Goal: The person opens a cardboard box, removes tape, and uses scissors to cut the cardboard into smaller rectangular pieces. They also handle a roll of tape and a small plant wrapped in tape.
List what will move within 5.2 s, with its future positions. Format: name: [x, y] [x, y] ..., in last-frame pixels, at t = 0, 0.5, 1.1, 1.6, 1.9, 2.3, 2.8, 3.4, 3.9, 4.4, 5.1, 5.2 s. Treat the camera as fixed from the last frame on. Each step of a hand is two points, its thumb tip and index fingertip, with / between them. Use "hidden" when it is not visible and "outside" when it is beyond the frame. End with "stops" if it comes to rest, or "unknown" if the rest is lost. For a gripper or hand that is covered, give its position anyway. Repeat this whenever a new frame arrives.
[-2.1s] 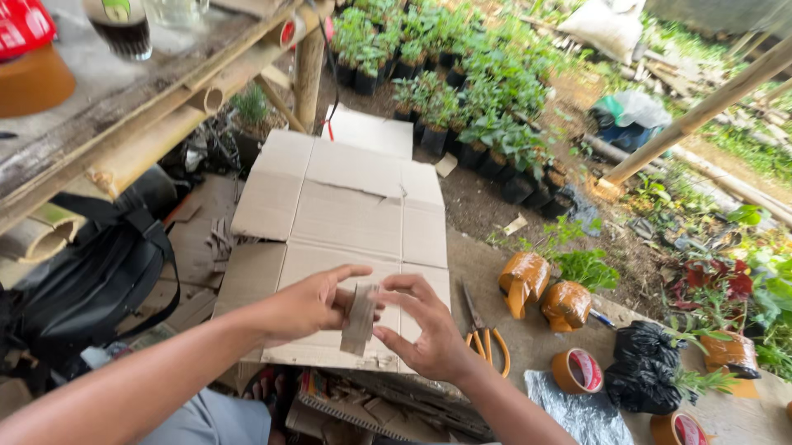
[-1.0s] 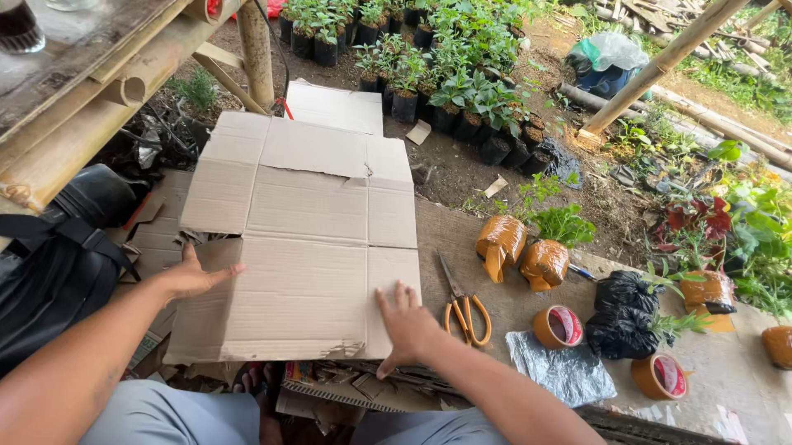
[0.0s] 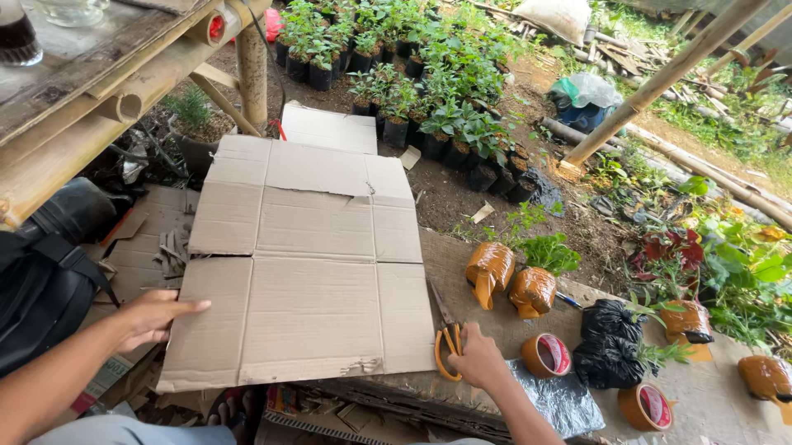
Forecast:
large flattened cardboard box: [316, 241] [324, 249] [339, 242] [327, 259] [331, 262] [345, 277] [338, 271] [350, 247] [331, 235] [344, 201] [362, 189] [364, 190]
orange-handled scissors: [448, 325] [466, 339] [353, 419] [389, 301] [360, 329] [391, 320] [379, 319] [367, 355] [323, 402] [329, 384] [337, 359] [336, 358]
left hand: [208, 305]/[197, 306] [218, 329]/[214, 328] [251, 305]/[255, 306] [225, 347]/[200, 360] [228, 270]/[186, 262] [238, 287]/[238, 286] [230, 269]/[224, 276] [243, 316]/[214, 349] [250, 284]/[254, 283] [254, 259]/[264, 247] [274, 249]/[280, 243] [276, 251]/[281, 241]
right hand: [454, 356]/[468, 335] [451, 360]/[460, 351] [358, 393]/[349, 404] [376, 316]/[390, 318] [353, 359]/[381, 337] [377, 342]/[408, 332] [373, 340]/[397, 330] [371, 359]/[357, 384] [351, 357]/[335, 417] unknown

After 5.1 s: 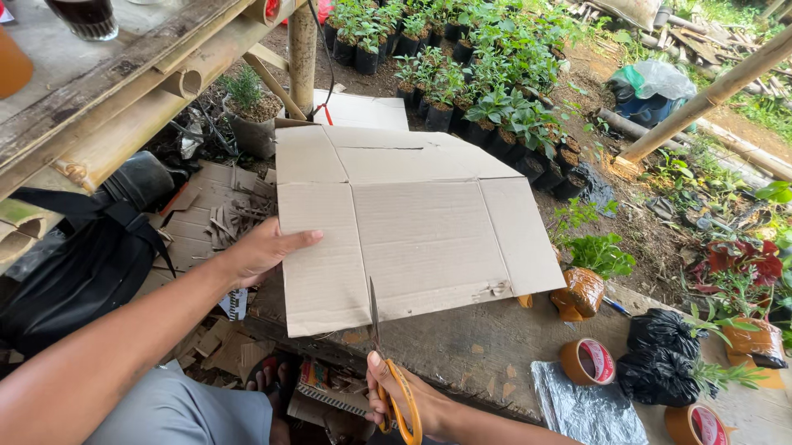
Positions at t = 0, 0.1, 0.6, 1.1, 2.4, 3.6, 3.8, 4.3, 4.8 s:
large flattened cardboard box: [408, 179] [410, 180] [413, 180] [406, 191] [391, 227] [392, 243] [395, 244] [392, 251] [392, 255]
orange-handled scissors: [377, 349] [377, 347] [382, 348] [385, 357] [386, 352] [349, 357] [350, 359] [351, 352] [352, 349]
left hand: [318, 235]/[323, 229] [320, 237]/[325, 227] [321, 243]/[327, 234] [323, 252]/[323, 245] [326, 292]/[330, 295] [301, 316]/[308, 313] [303, 318]/[310, 314] [305, 277]/[309, 294] [318, 303]/[311, 314]
right hand: [377, 346]/[375, 388] [377, 346]/[373, 388] [381, 347]/[380, 390] [378, 355]/[387, 403] [386, 333]/[387, 391] [348, 353]/[333, 403] [347, 355]/[335, 403] [345, 346]/[350, 393] [347, 339]/[344, 381]

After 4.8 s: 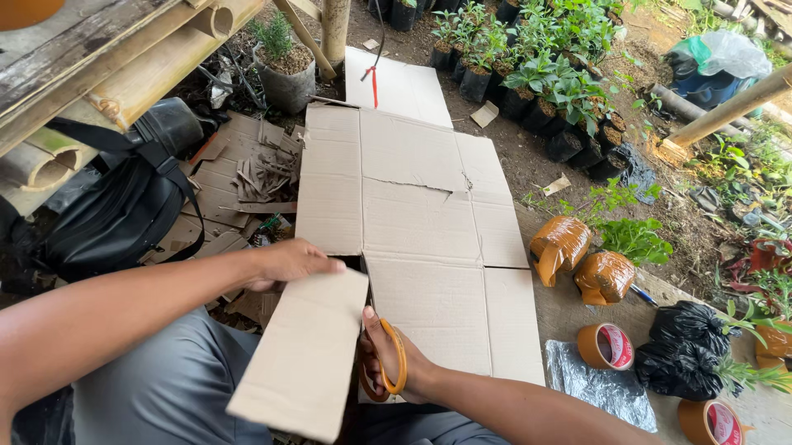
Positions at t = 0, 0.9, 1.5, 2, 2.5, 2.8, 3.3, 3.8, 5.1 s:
large flattened cardboard box: [418, 229] [418, 229] [425, 224] [423, 230] [410, 239] [397, 237] [404, 239] [420, 244] [440, 255]
orange-handled scissors: [372, 314] [378, 303] [377, 295] [377, 295] [357, 281] [349, 279] [353, 260] [363, 252] [383, 311]
short rectangular cardboard piece: [303, 352] [202, 241] [241, 282] stops
left hand: [342, 267]/[334, 277] [235, 182]/[236, 156] [329, 233]/[337, 228] [337, 226]/[333, 214] [325, 237]/[323, 210] [318, 218]/[314, 210] [324, 227]/[323, 218] [322, 207]/[312, 212] [330, 202]/[334, 194]
right hand: [368, 304]/[363, 344] [382, 295]/[376, 342] [379, 291]/[375, 336] [373, 288]/[374, 333] [352, 272]/[350, 317] [349, 271]/[349, 317] [355, 248]/[350, 296] [363, 245]/[359, 292] [384, 301]/[374, 330]

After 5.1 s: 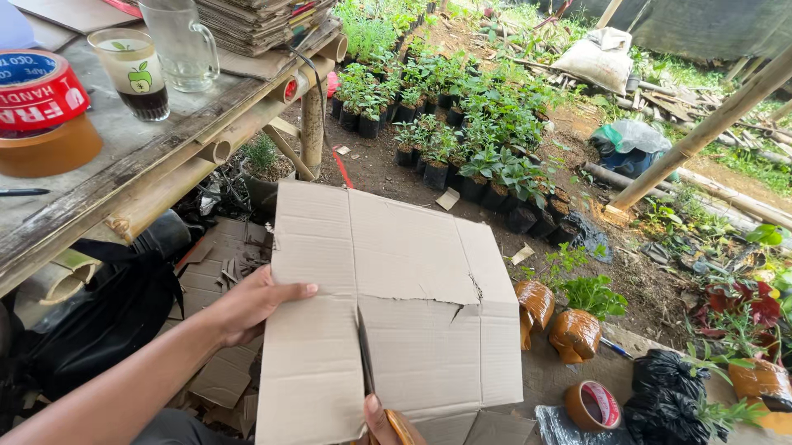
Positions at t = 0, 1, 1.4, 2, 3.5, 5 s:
large flattened cardboard box: [415, 328] [423, 316] [420, 340] [429, 353] [435, 368] [423, 369]
orange-handled scissors: [372, 396] [364, 371] [348, 398] [360, 386] [375, 369] [364, 361]
left hand: [318, 290]/[321, 283] [312, 316]/[317, 307] [298, 297]/[296, 296] [307, 319]/[306, 307] [301, 314]/[305, 304] [294, 302]/[305, 294]
right hand: [372, 384]/[365, 418] [360, 372]/[352, 385] [346, 390]/[344, 434] [357, 407]/[358, 397] [372, 361]/[355, 406] [366, 352]/[355, 412]

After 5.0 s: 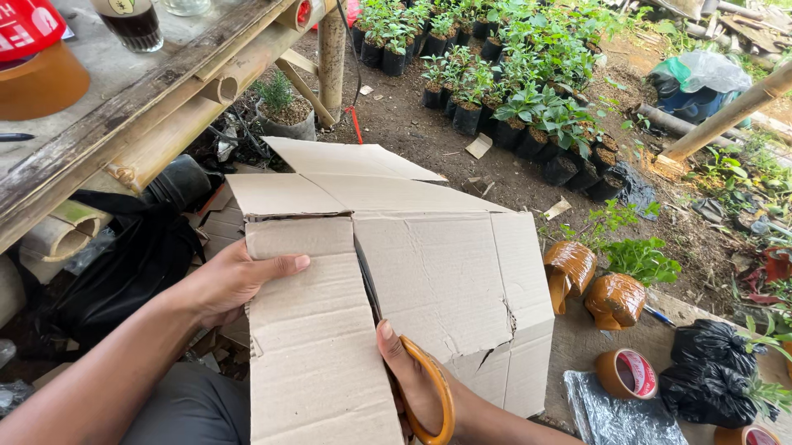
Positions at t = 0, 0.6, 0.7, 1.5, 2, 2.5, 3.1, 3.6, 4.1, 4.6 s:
large flattened cardboard box: [452, 358] [463, 352] [458, 351] [428, 323] [428, 323] [428, 323] [428, 323] [437, 314] [468, 308] [415, 296]
orange-handled scissors: [381, 324] [372, 310] [369, 307] [375, 317] [396, 318] [415, 302] [407, 311] [411, 327] [393, 320] [379, 312]
long creased cardboard strip: hidden hidden hidden [297, 338] [282, 369] [212, 282] [245, 339] stops
left hand: [304, 259]/[317, 250] [272, 210]/[285, 225] [275, 212]/[290, 224] [279, 218]/[291, 237] [306, 264]/[309, 231] [193, 207]/[196, 181] [246, 162]/[273, 189] [270, 180]/[282, 174] [320, 138]/[324, 105] [311, 173]/[315, 148]
right hand: [383, 317]/[371, 372] [382, 308]/[383, 367] [375, 307]/[371, 363] [383, 308]/[375, 364] [361, 380]/[383, 361] [384, 346]/[401, 338] [406, 318]/[377, 342] [393, 345]/[389, 347] [367, 347]/[373, 320] [383, 320]/[379, 357]

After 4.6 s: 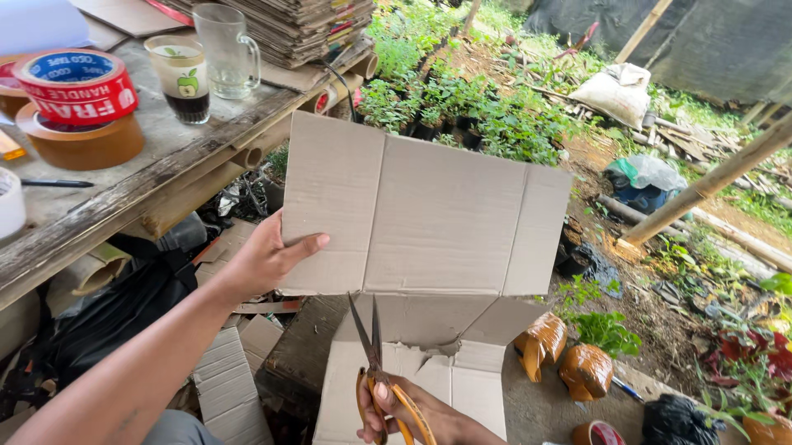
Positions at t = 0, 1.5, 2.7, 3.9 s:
large flattened cardboard box: [427, 334] [449, 319] [454, 310] [481, 331]
orange-handled scissors: [375, 368] [381, 354] [376, 370] [402, 367]
left hand: [326, 238]/[329, 217] [329, 266]/[329, 237] [318, 290]/[321, 283] [337, 320]/[342, 304]
right hand: [379, 375]/[371, 415] [375, 356]/[373, 393] [373, 365]/[375, 420] [424, 359]/[389, 423]

